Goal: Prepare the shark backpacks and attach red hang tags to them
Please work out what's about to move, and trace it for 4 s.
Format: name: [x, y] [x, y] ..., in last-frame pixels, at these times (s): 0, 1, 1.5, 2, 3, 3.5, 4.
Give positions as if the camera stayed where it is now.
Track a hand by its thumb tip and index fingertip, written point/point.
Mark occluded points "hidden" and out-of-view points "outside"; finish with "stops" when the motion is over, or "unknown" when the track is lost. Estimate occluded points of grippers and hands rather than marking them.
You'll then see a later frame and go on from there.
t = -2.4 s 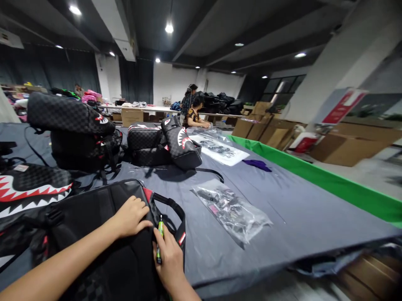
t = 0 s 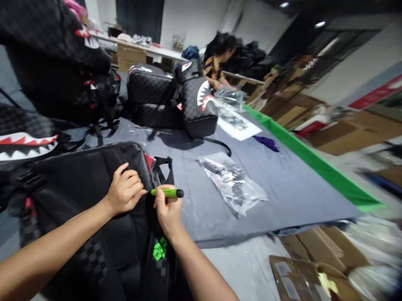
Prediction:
green pen-shaped tool: [166, 193] [162, 188] [172, 192] [173, 189] [167, 172] [120, 142] [109, 124]
black checkered shark backpack: [100, 222] [121, 187] [120, 192] [78, 225] [89, 222] [83, 190] [77, 168]
stack of shark backpacks: [60, 63] [60, 63] [60, 63] [60, 63] [60, 63] [60, 63] [45, 44]
left hand: [146, 188]/[143, 189] [141, 186]/[142, 187] [138, 186]/[138, 187] [102, 193]/[101, 198] [112, 153]/[112, 150] [110, 154]/[114, 148] [106, 153]/[114, 148]
right hand: [161, 189]/[158, 192] [155, 186]/[154, 193] [164, 190]/[162, 186] [165, 182]/[161, 181] [158, 170]/[156, 170] [121, 145]/[116, 142] [111, 127]/[107, 120]

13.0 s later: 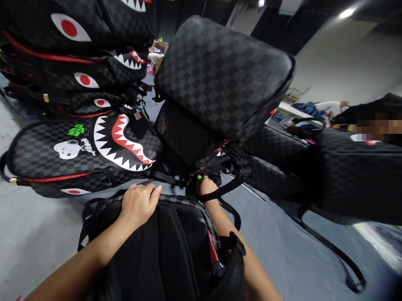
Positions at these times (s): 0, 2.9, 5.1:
black checkered shark backpack: [160, 255] outside outside
left hand: [158, 186]/[152, 197] [311, 226]/[262, 186] unknown

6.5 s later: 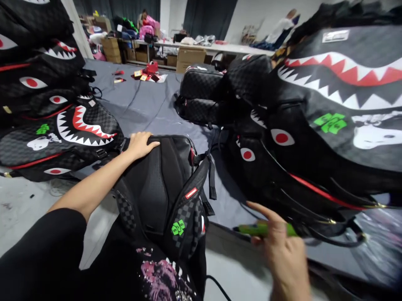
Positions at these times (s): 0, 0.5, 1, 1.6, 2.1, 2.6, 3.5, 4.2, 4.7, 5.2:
green pen-shaped tool: [264, 229] [190, 211] [193, 210] [197, 208] [189, 190] [182, 191] [168, 193] [186, 221] [198, 228] [204, 207]
black checkered shark backpack: [163, 191] [155, 190] [156, 182] [154, 184] [153, 180] [151, 182] [160, 191] [185, 226] [185, 228] [184, 218]
left hand: [159, 143]/[154, 137] [168, 164]/[170, 153] [170, 163]/[162, 157] [158, 168]/[160, 164] [167, 167]/[163, 165] [171, 180]/[167, 178] [154, 170]/[147, 166] [163, 189]/[164, 184] [185, 187]/[207, 164] [189, 186]/[211, 163]
right hand: [262, 216]/[248, 205] [185, 209]/[190, 199] unknown

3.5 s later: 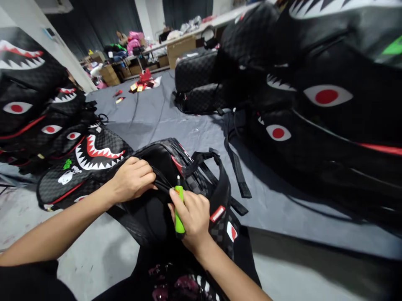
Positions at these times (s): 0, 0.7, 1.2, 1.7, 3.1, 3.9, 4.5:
green pen-shaped tool: [180, 209] [210, 243] [229, 249] [231, 219] [223, 208] [220, 208] [215, 205]
black checkered shark backpack: [176, 205] [208, 257] [212, 248] [210, 228] [201, 219] [197, 217] [195, 216]
left hand: [159, 185]/[152, 182] [173, 206]/[173, 200] [203, 194]/[221, 162] [209, 191]/[227, 159] [213, 184]/[227, 155] [214, 184]/[227, 158] [210, 178]/[225, 159]
right hand: [175, 205]/[172, 193] [201, 224]/[189, 222] [213, 246]/[211, 224] [222, 220]/[215, 205] [215, 205]/[207, 198] [211, 204]/[208, 198] [207, 203]/[205, 195]

